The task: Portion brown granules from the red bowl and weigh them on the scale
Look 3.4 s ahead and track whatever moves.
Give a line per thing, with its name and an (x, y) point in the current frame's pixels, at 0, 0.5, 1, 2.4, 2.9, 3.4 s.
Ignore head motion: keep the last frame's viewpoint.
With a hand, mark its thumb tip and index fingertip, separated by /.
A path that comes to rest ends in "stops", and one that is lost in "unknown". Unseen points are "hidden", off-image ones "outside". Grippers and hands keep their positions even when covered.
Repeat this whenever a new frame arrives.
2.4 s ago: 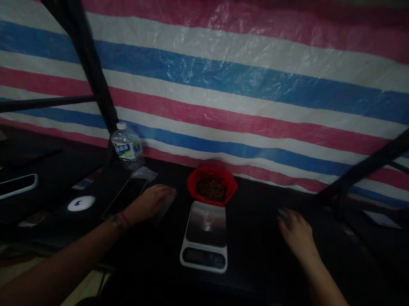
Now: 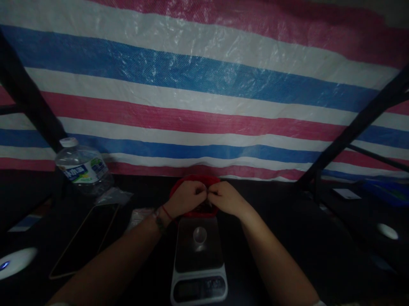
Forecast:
small clear zip bag: (207, 201) (203, 195) (201, 194) (191, 184) (190, 183) (200, 178)
left hand: (205, 193)/(204, 199) (198, 191)/(195, 197) (193, 185)/(189, 190) (183, 190)/(181, 185) unknown
right hand: (210, 197)/(212, 205) (211, 192)/(208, 194) (208, 202)/(205, 200) (202, 180)/(198, 180) (201, 180)/(197, 180) (213, 179)/(216, 179)

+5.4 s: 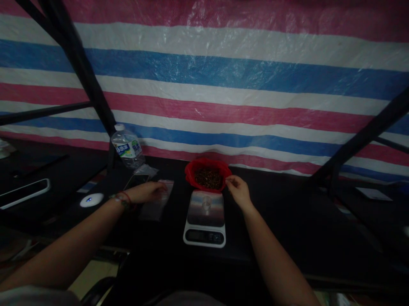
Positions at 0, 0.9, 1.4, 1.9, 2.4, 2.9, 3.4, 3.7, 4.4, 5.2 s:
stack of empty clear zip bags: (153, 209) (152, 201) (140, 217) (124, 224) (133, 219) (134, 226) (135, 211) (159, 190) (168, 188) (168, 188)
left hand: (162, 197)/(165, 195) (160, 192)/(163, 191) (150, 211)/(152, 204) (140, 220)/(143, 201) (144, 224)/(150, 197) (145, 223)/(149, 214) (148, 199)/(154, 193) (169, 180)/(169, 181) (178, 182)/(184, 175) (179, 188)/(185, 186)
right hand: (226, 181)/(225, 181) (222, 186)/(220, 184) (163, 214)/(163, 191) (160, 225)/(156, 203) (159, 224)/(153, 211) (157, 225)/(147, 223) (173, 219)/(169, 210) (225, 181)/(222, 176) (241, 179)/(238, 177) (241, 177)/(239, 178)

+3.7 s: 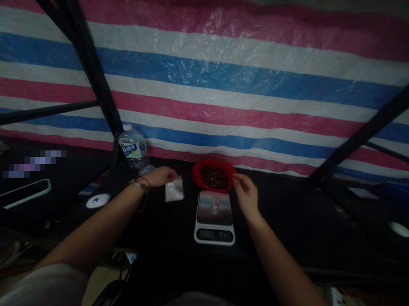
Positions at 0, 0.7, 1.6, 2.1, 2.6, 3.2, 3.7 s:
stack of empty clear zip bags: (174, 189) (182, 187) stops
left hand: (176, 179)/(176, 181) (184, 182)/(189, 175) (184, 188)/(190, 186) (187, 185)/(190, 186) (183, 182)/(190, 179) (214, 206)/(220, 192) (203, 188)/(209, 185)
right hand: (234, 181)/(231, 175) (244, 179)/(241, 178) (245, 177)/(242, 178) (244, 177)/(241, 178) (244, 178)/(241, 178) (248, 176)/(246, 174) (231, 189)/(223, 190)

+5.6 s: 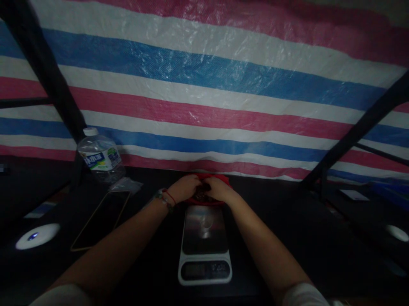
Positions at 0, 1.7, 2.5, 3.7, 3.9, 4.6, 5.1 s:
small clear plastic cup: (205, 227) (205, 227) (205, 227) (205, 227) (205, 227) (206, 225) (199, 214)
right hand: (206, 193)/(200, 187) (225, 190)/(226, 191) (234, 183)/(238, 193) (312, 235)/(298, 208) (288, 231)/(278, 210) (209, 196)/(203, 186) (207, 193)/(201, 189)

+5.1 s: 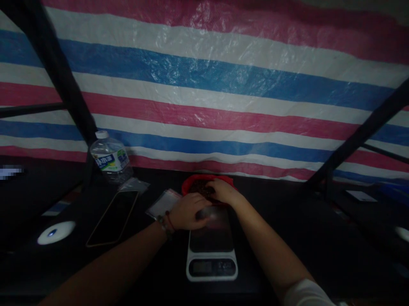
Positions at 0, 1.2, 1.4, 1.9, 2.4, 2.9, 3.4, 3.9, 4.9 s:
small clear plastic cup: (204, 213) (207, 192) (206, 194) (205, 194) (204, 195) (204, 193) (205, 194) (204, 194) (203, 190)
left hand: (208, 220)/(212, 208) (210, 195)/(211, 187) (210, 198)/(210, 188) (210, 198)/(210, 190) (210, 197)/(211, 188) (206, 196)/(208, 186) (207, 197)/(209, 187) (209, 198)/(211, 188) (206, 193)/(207, 183)
right hand: (212, 193)/(205, 189) (217, 185)/(210, 184) (213, 188)/(206, 186) (211, 192)/(203, 188) (208, 189)/(203, 186) (210, 199)/(204, 193) (215, 188)/(211, 187) (209, 191)/(203, 184) (212, 197)/(209, 194)

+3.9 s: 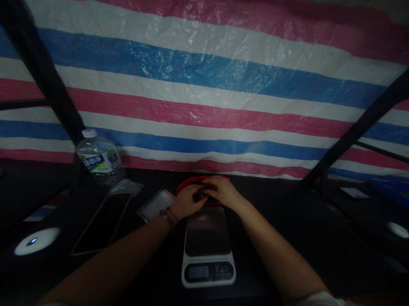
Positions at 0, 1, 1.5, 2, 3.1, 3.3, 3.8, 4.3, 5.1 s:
small clear plastic cup: (200, 195) (199, 190) (200, 192) (199, 191) (199, 194) (199, 193) (199, 191) (187, 178) (181, 169)
left hand: (205, 198)/(207, 189) (202, 193)/(204, 184) (203, 197)/(205, 187) (202, 195)/(203, 186) (204, 197)/(206, 187) (203, 196)/(206, 187) (203, 195)/(204, 184) (190, 178)/(188, 171) (183, 168)/(182, 160)
right hand: (206, 191)/(199, 185) (209, 198)/(206, 195) (214, 186)/(208, 186) (210, 195)/(205, 193) (204, 189)/(200, 190) (204, 192)/(200, 190) (208, 187)/(202, 188) (200, 201)/(192, 204) (189, 203)/(189, 207)

